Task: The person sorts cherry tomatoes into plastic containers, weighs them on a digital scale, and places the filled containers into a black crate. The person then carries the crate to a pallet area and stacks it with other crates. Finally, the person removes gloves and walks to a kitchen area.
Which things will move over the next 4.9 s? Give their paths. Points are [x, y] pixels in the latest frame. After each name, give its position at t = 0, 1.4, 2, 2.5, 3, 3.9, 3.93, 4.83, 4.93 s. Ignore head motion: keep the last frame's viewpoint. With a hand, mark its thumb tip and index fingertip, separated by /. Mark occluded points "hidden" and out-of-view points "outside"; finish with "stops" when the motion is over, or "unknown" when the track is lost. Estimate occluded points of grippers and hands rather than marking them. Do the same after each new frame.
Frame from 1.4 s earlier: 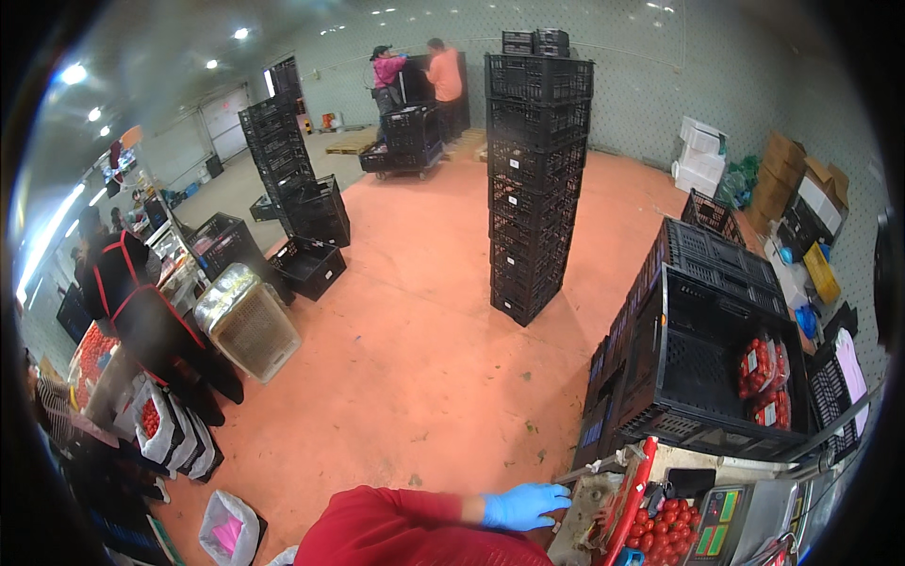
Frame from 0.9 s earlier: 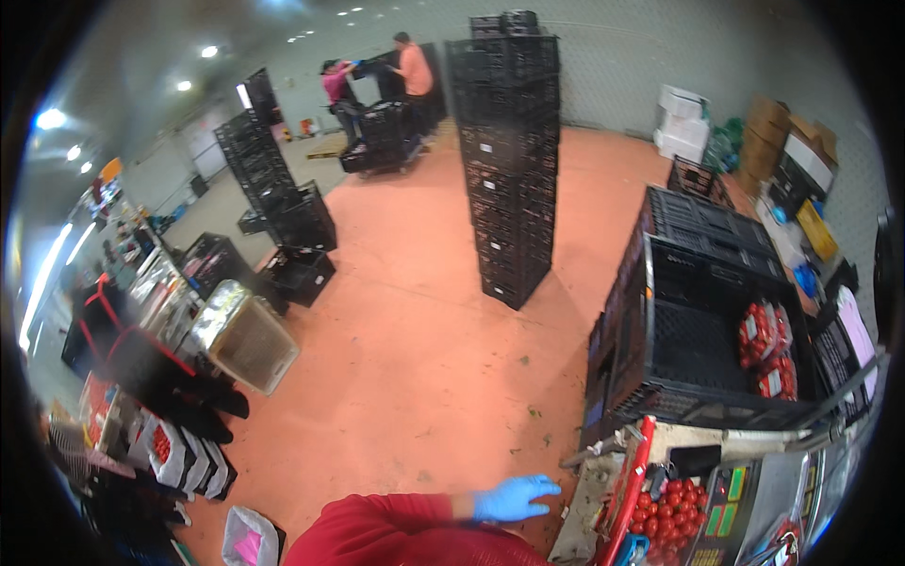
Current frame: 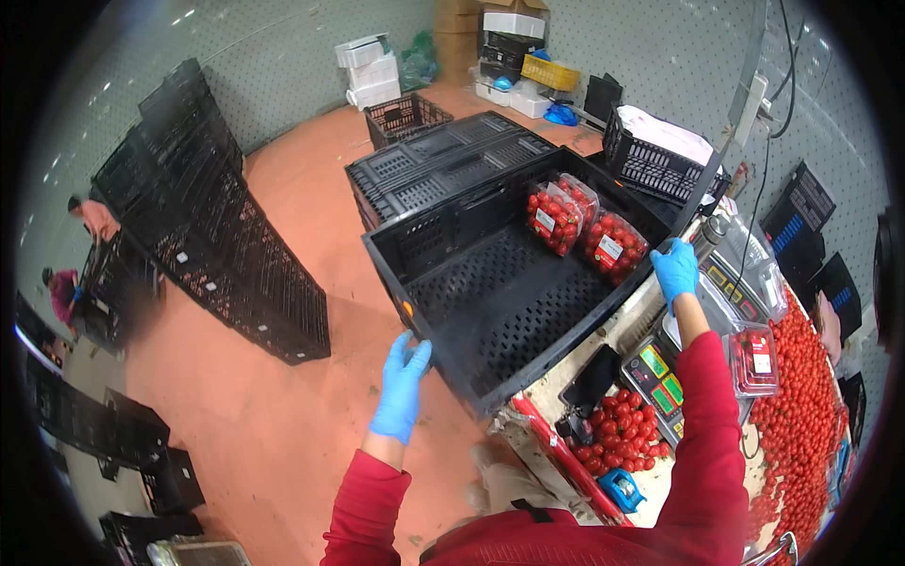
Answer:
open black crate holding tomato punnets: [516, 276] [308, 388] [227, 457] [177, 436] [154, 402] [134, 311] [134, 310] [119, 286] [119, 285]
left hand: [424, 346]/[415, 335] [247, 435]/[241, 410] [198, 515]/[189, 498] [159, 505]/[153, 498] [139, 466]/[136, 461] [112, 353]/[112, 350] [111, 350]/[112, 347] [98, 308]/[100, 304] [99, 309]/[100, 306]
right hand: [656, 254]/[668, 244] [520, 279]/[518, 272] [341, 353]/[335, 343] [217, 350]/[221, 347] [187, 328]/[192, 326] [172, 265]/[174, 265] [172, 264]/[173, 264] [153, 249]/[153, 248] [152, 250]/[153, 249]

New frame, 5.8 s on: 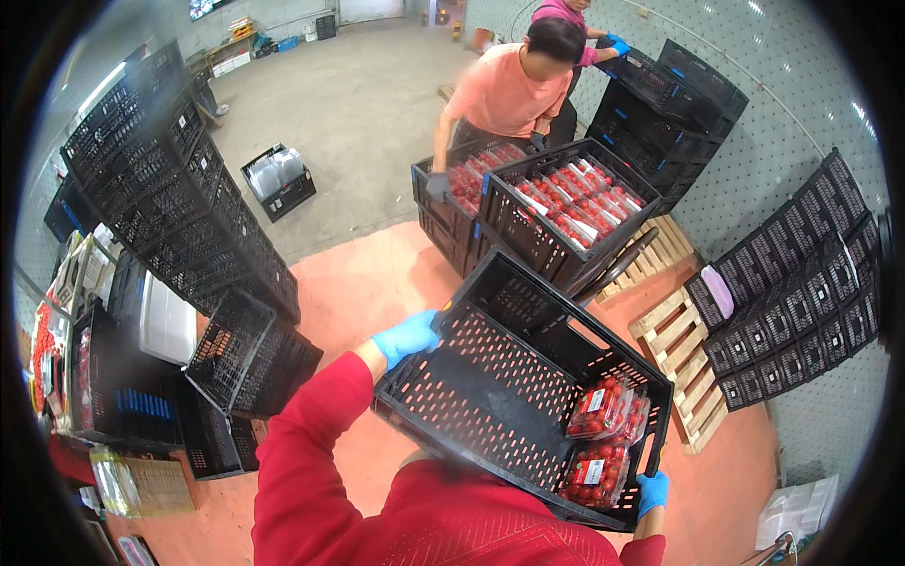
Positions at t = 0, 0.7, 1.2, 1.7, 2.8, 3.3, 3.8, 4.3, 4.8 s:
open black crate holding tomato punnets: [523, 399] [535, 400] [536, 389] [534, 385] [533, 391] [531, 400] [544, 404] [558, 402] [566, 400]
left hand: [442, 345]/[453, 335] [460, 346]/[473, 335] [459, 335]/[471, 325] [457, 337]/[471, 324] [454, 349]/[466, 336] [452, 366]/[464, 352] [459, 375]/[479, 356] [465, 366]/[487, 350] [470, 351]/[491, 336]
right hand: [640, 477]/[644, 473] [640, 474]/[644, 471] [640, 465]/[643, 461] [641, 460]/[646, 456] [648, 456]/[652, 452] [647, 459]/[650, 454] [651, 463]/[655, 460] [650, 472]/[651, 470] [651, 482]/[652, 478]

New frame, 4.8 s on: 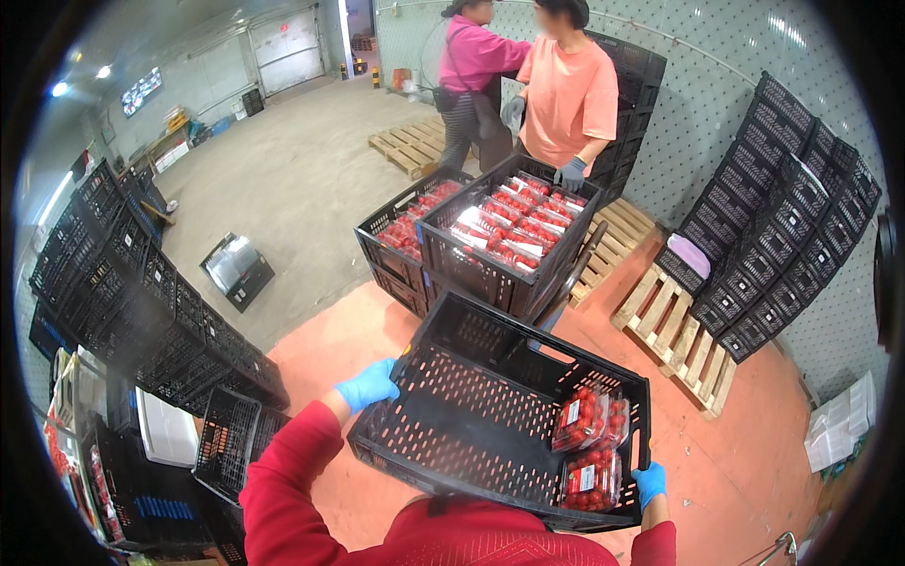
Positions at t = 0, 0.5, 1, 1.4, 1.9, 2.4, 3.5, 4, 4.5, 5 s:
open black crate holding tomato punnets: [503, 420] [509, 416] [511, 416] [509, 418] [499, 371] [505, 337] [479, 277] [483, 234] [484, 235] [495, 213]
left hand: [394, 396]/[412, 379] [398, 393]/[409, 376] [401, 395]/[412, 378] [396, 402]/[411, 383] [338, 363]/[355, 339] [321, 345]/[335, 323] [364, 306]/[366, 287] [454, 251]/[440, 232] [468, 248]/[467, 240] [496, 231]/[487, 219]
right hand: [632, 475]/[633, 470] [635, 471]/[637, 469] [641, 469]/[642, 464] [643, 471]/[645, 467] [696, 406]/[698, 402] [692, 328]/[695, 326] [619, 214]/[620, 211] [593, 152]/[598, 144] [581, 182]/[582, 185] [588, 160]/[590, 164]

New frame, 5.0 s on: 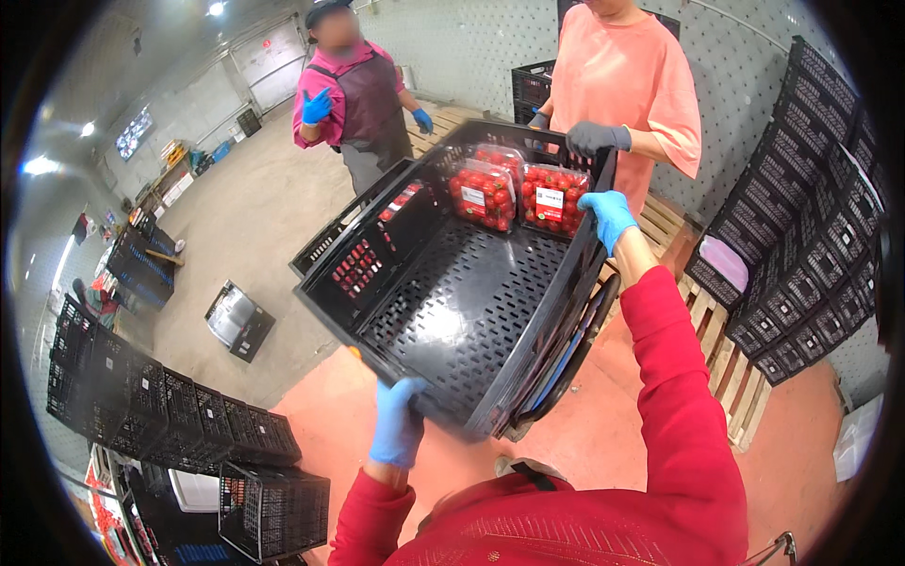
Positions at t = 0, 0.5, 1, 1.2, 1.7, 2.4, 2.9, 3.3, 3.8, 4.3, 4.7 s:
open black crate holding tomato punnets: [464, 280] [463, 277] [472, 282] [483, 286] [467, 280] [468, 283] [460, 261] stops
left hand: [417, 383]/[412, 355] [416, 345]/[406, 323] [439, 368]/[412, 334] [445, 358]/[410, 338] [437, 426]/[426, 388] [355, 513]/[354, 504] [386, 558]/[382, 548] outside/[381, 561] outside outside outside
right hand: [580, 205]/[583, 210] [585, 212]/[588, 215] [604, 221]/[602, 217] [610, 219]/[613, 214] [459, 386]/[465, 344] [465, 377]/[473, 351] [427, 434]/[416, 410] outside/[526, 565] outside outside outside

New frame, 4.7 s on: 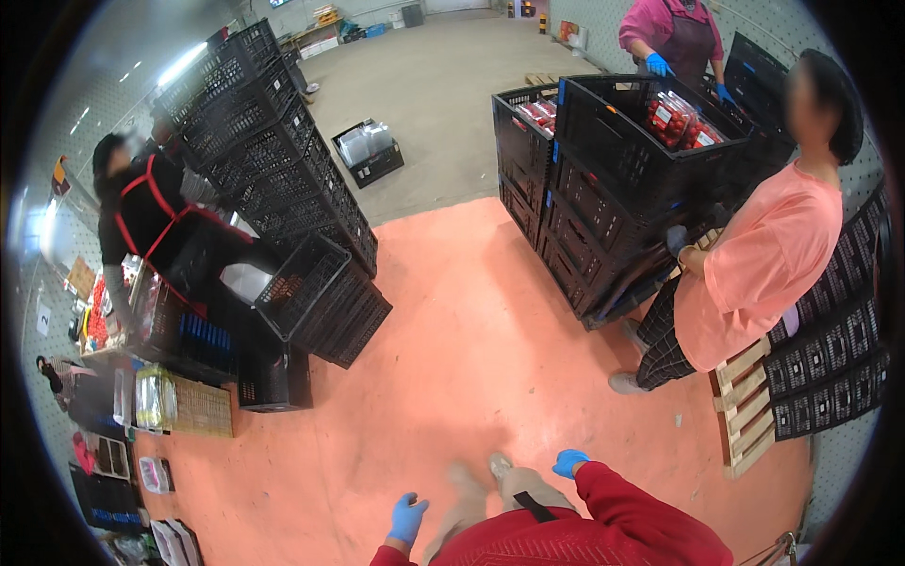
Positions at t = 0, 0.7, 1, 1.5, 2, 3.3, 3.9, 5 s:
left hand: [427, 502]/[416, 495] [396, 503]/[393, 499] [387, 506]/[386, 503] [380, 508]/[376, 505] [388, 502]/[384, 500] [393, 489]/[390, 491] [389, 502]/[385, 500] [364, 540]/[366, 545]
right hand: [554, 467]/[558, 462] [524, 464]/[528, 460] [528, 465]/[535, 457] [537, 462]/[540, 459] [538, 460]/[543, 456] [659, 211]/[670, 176] [599, 192]/[600, 160] [498, 456]/[504, 461]

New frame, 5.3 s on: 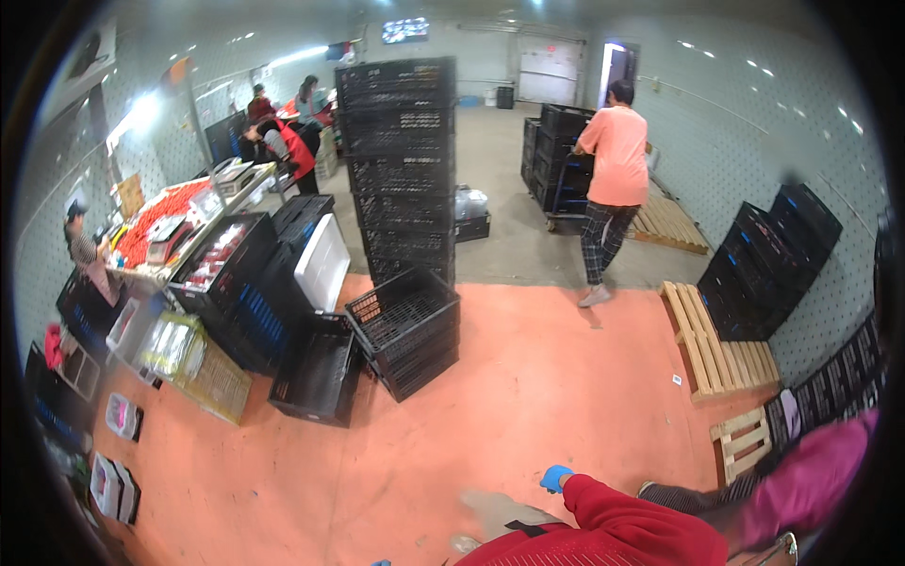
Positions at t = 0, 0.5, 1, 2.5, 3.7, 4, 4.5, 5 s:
left hand: [384, 563]/outside outside outside unknown
right hand: [541, 484]/[548, 490] [458, 453]/[464, 455] [361, 448]/[368, 448] [153, 532]/[158, 533] unknown

